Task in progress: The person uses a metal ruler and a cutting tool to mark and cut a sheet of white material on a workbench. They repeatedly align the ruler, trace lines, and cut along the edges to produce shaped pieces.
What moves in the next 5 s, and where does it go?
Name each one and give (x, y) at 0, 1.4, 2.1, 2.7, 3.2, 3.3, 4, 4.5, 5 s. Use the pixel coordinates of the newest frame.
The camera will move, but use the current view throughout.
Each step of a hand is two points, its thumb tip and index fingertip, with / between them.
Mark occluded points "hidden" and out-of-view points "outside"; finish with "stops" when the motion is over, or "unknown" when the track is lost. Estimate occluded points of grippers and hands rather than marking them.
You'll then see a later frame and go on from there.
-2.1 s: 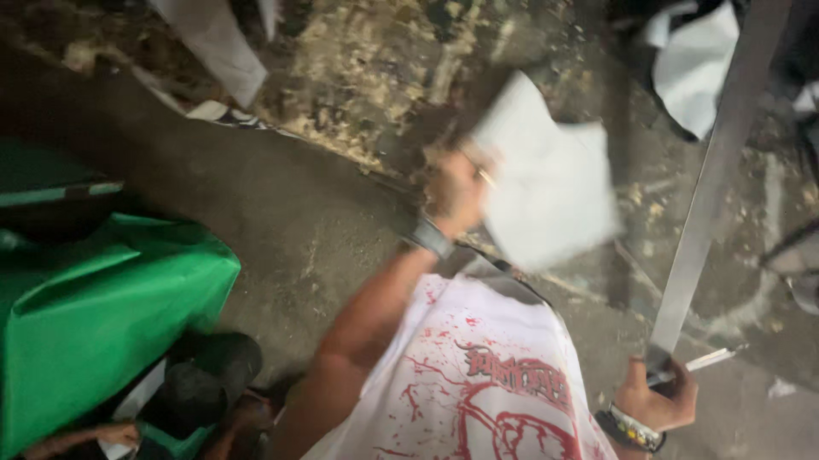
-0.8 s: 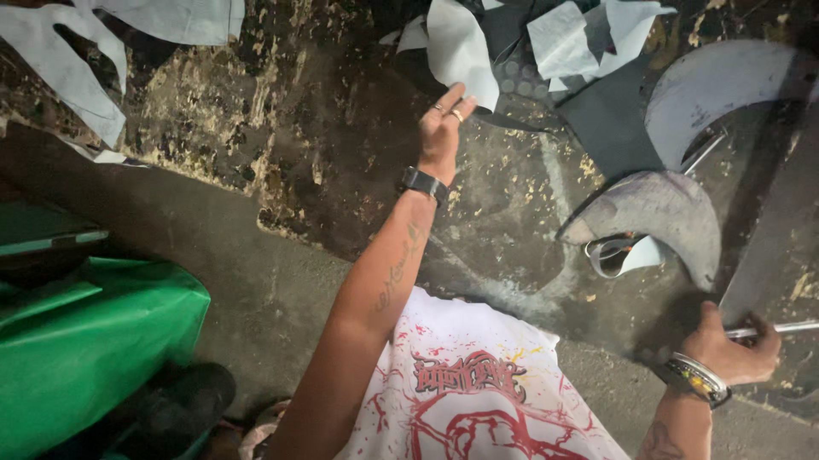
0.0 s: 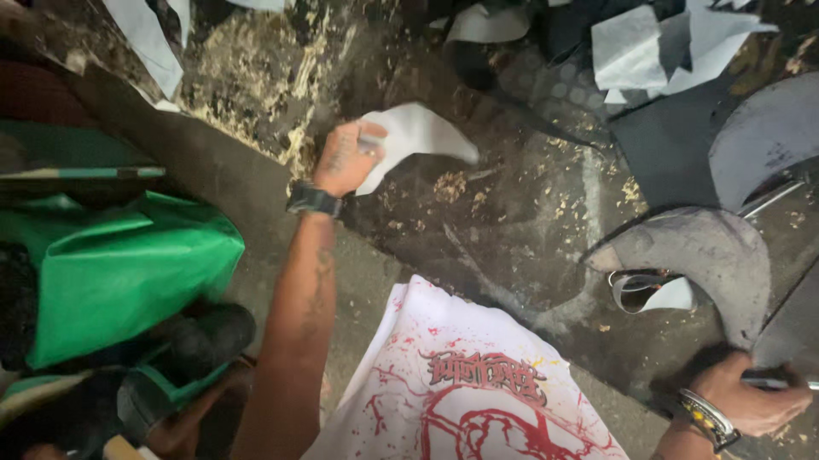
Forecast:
long metal ruler: (791, 313) (804, 334) hidden hidden (488, 181) (472, 192) (446, 204) (446, 216) (444, 214)
white pen with black tip: (787, 382) (814, 391) hidden hidden (592, 293) (574, 289) (558, 311) (430, 143) (423, 139)
small white crescent piece: (412, 134) (387, 143) (395, 150) (378, 150) (352, 153) stops
left hand: (383, 147)/(387, 130) (373, 201)/(332, 173) (393, 128)/(388, 115) (425, 165)/(399, 130) (388, 166)/(355, 137) (387, 168)/(354, 135) (429, 189)/(410, 140) (432, 193)/(408, 137) (434, 194)/(410, 137)
right hand: (741, 371)/(783, 376) (770, 372)/outside (798, 363)/outside (761, 381)/(806, 371) (545, 334)/(568, 308) (524, 331)/(546, 303) (500, 339)/(532, 322) (434, 145)/(435, 133) (425, 133)/(427, 137)

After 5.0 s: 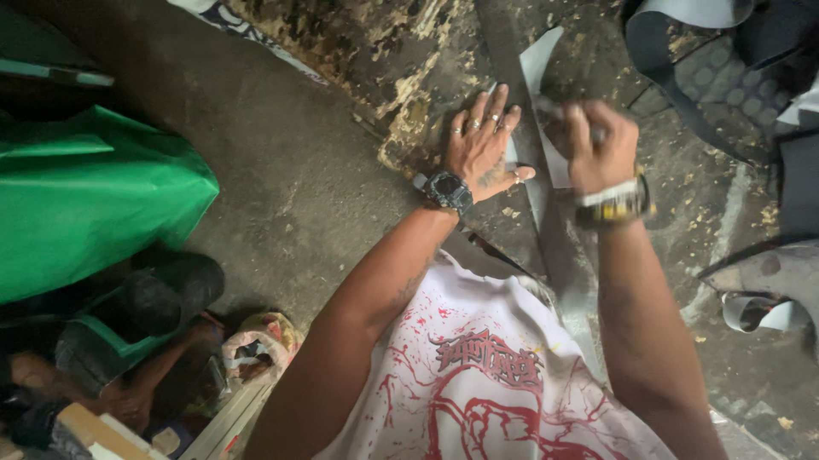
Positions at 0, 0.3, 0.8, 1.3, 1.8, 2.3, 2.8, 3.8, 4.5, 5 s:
long metal ruler: (537, 198) (541, 197) (531, 165) (527, 139) (542, 197) (529, 188) (586, 180) outside (816, 274) (807, 269)
white pen with black tip: (563, 115) (592, 248) (514, 147) (511, 125) (571, 269) (635, 352) (659, 370) (745, 409) (744, 405) (733, 405)
long curved white piece with black back: (800, 185) (800, 185) (800, 185) (800, 185) (800, 185) (800, 185) (800, 185) (800, 185) (781, 180) outside
left hand: (529, 174)/(516, 106) (527, 171)/(516, 109) (485, 80)/(532, 46) (500, 77)/(526, 57) (505, 77)/(523, 52) (501, 135)/(480, 100) (502, 133)/(471, 94) (561, 76)/(567, 62) (727, 153)/(731, 145) outside
right hand: (573, 109)/(565, 114) (610, 247)/(603, 241) (512, 184)/(516, 159) (501, 145)/(506, 124) (570, 278)/(571, 267) (578, 369)/(603, 360) (590, 372)/(623, 372) (680, 378)/(709, 391) (676, 379)/(704, 391) (671, 379)/(695, 393)

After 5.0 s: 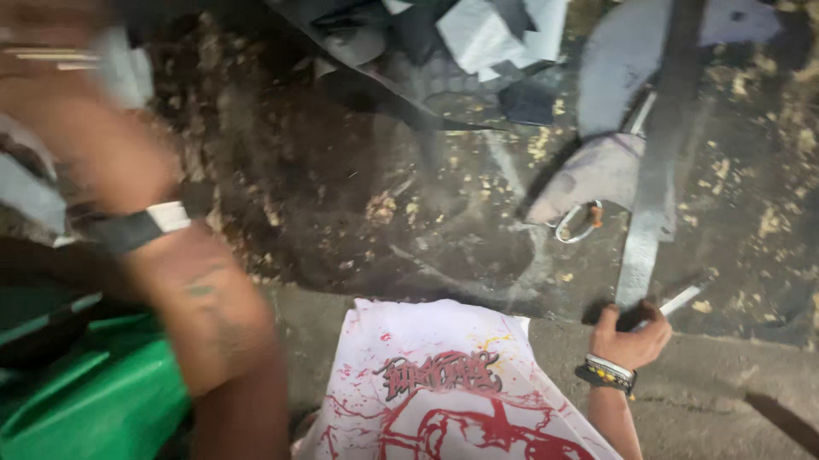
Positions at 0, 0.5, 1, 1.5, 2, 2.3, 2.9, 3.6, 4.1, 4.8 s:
long metal ruler: (662, 147) (669, 156) (671, 175) (547, 144) (445, 202) (430, 207) (423, 227) (405, 224) (400, 223) (409, 227)
white pen with black tip: (678, 302) (684, 295) (690, 290) (627, 280) (594, 300) (588, 297) (621, 311) (377, 179) (353, 171) (477, 250)
long curved white piece with black back: (358, 77) (173, 159) (367, 190) (376, 197) (366, 185) stops
left hand: (121, 34)/(103, 15) (277, 156)/(283, 158) (459, 268)/(452, 240) (298, 161)/(276, 139) (251, 154)/(227, 133) (339, 186)/(313, 155) (344, 191)/(308, 162) (374, 207)/(331, 168) (389, 219)/(331, 176) (389, 217)/(332, 174)
right hand: (616, 307)/(643, 308) (627, 299)/(657, 299) (635, 305)/(666, 294) (589, 320)/(611, 304) (573, 348)/(589, 323) (559, 340)/(577, 312) (573, 346)/(603, 317) (398, 191)/(383, 176) (380, 183)/(363, 169) (496, 256)/(485, 242)

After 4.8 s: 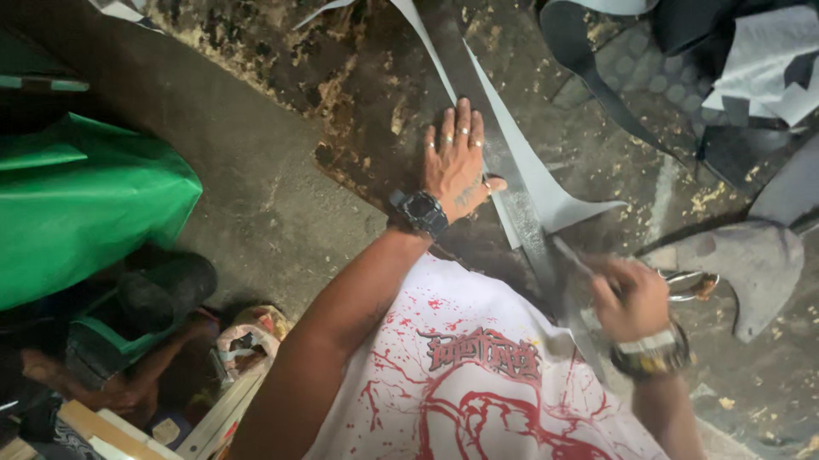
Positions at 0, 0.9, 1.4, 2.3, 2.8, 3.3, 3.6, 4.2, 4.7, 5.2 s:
long metal ruler: (518, 204) (519, 194) (508, 177) (519, 199) (526, 209) (540, 220) (549, 208) (776, 223) (766, 260) (775, 228)
white pen with black tip: (577, 262) (494, 190) (462, 119) (524, 262) (645, 333) (626, 318) (627, 300) (708, 335) (686, 363) (687, 357)
long curved white piece with black back: (505, 147) (505, 147) (505, 147) (505, 147) (505, 147) (505, 147) (490, 139) (456, 79) outside outside
left hand: (502, 184)/(473, 109) (446, 19)/outside outside (432, 4)/outside (434, 54)/outside (378, 60)/(359, 6) (380, 41)/outside outside outside outside
right hand: (596, 277)/(589, 258) (507, 234)/(503, 206) (470, 162)/(465, 128) (522, 278)/(525, 255) (574, 345)/(612, 331) (591, 342)/(604, 333) (571, 323)/(604, 318) (641, 332)/(656, 341) (639, 344)/(655, 358) (628, 337)/(648, 354)

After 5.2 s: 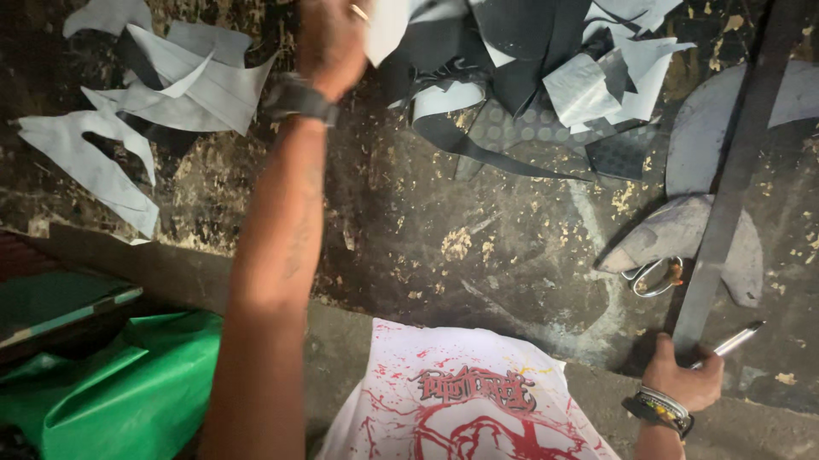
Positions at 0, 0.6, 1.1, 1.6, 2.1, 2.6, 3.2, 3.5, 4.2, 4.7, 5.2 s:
long metal ruler: (735, 185) (734, 172) (737, 168) (738, 184) (732, 234) (732, 244) (553, 215) (475, 248) (486, 279) (500, 274) (486, 273)
white pen with black tip: (732, 341) (737, 336) (738, 333) (743, 335) (749, 339) (747, 343) (682, 317) (645, 303) (655, 313) (650, 284) (641, 286)
wide white piece with thin tail: (386, 26) (255, 63) (303, 137) (338, 193) (417, 241) (400, 242) (385, 227) (381, 232) stops
left hand: outside (107, 28)/(132, 27) unknown
right hand: (663, 341)/(693, 352) (668, 339)/(697, 343) (670, 334)/(700, 338) (675, 335)/(705, 339) (683, 333)/(718, 340) (686, 334)/(719, 339) (638, 359)/(658, 353) (620, 356)/(641, 341) (619, 344)/(636, 334) (632, 322)/(645, 315) (624, 325)/(638, 318)

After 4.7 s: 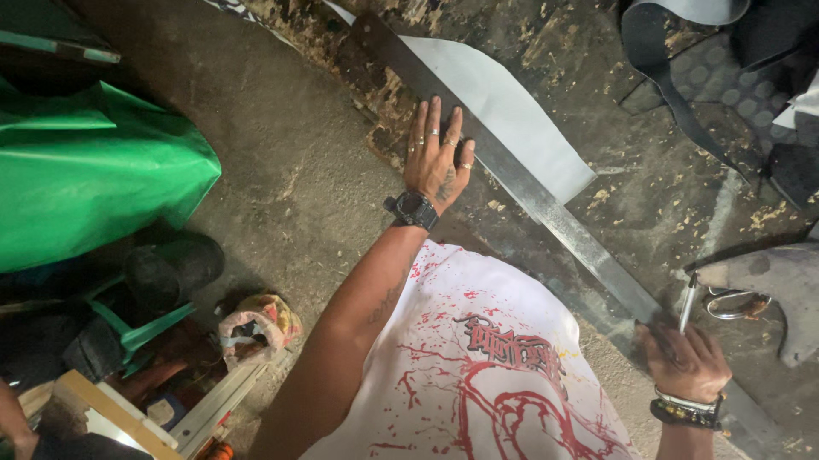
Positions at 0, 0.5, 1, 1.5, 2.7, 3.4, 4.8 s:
long metal ruler: (563, 227) (551, 219) (536, 210) (530, 206) (533, 209) (528, 197) (530, 201)
white pen with black tip: (687, 304) (682, 302) (665, 299) (635, 267) (648, 276) (591, 149) (603, 249)
left hand: (469, 143)/(459, 105) (465, 141)/(455, 104) (463, 141)/(453, 102) (457, 140)/(441, 104) (451, 151)/(445, 115) (464, 148)/(456, 112) (464, 158)/(457, 126)
right hand: (645, 327)/(662, 327) (641, 326)/(659, 327) (626, 323)/(644, 320) (600, 298)/(614, 293) (602, 300)/(615, 298) (603, 186)/(601, 157) (636, 245)/(616, 238)

